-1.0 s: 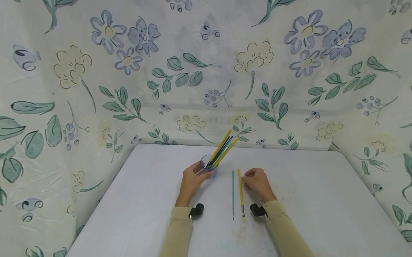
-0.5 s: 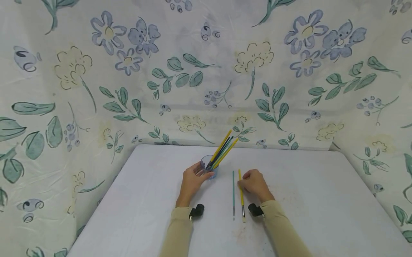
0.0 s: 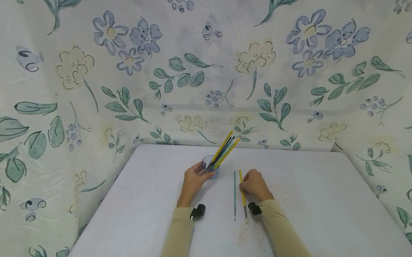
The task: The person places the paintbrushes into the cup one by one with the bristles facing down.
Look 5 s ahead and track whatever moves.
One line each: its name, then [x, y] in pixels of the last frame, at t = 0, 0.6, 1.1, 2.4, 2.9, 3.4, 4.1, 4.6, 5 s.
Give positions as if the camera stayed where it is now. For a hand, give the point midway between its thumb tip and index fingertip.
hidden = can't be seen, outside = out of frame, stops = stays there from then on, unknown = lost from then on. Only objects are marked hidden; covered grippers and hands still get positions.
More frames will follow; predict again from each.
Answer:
yellow paintbrush: [243, 196] [245, 198] [245, 198] [245, 189] [243, 184] [239, 176] [235, 160] [231, 149] [230, 150]
right hand: [232, 183] [232, 184] [232, 184] [234, 175] [234, 169] [233, 162] [230, 150] [226, 145] [223, 145]

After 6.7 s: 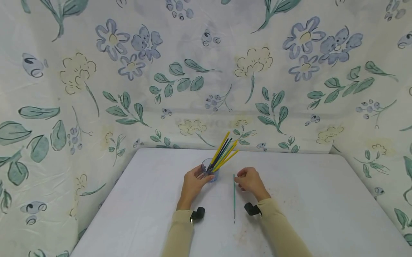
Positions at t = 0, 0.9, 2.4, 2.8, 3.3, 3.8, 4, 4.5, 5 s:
thin teal paintbrush: [234, 198] [235, 198] [234, 184] [230, 169] [230, 156] [225, 158] [224, 158] [224, 160] [223, 163]
right hand: [226, 177] [226, 185] [227, 169] [227, 159] [226, 150] [222, 152] [220, 152] [220, 154] [220, 156]

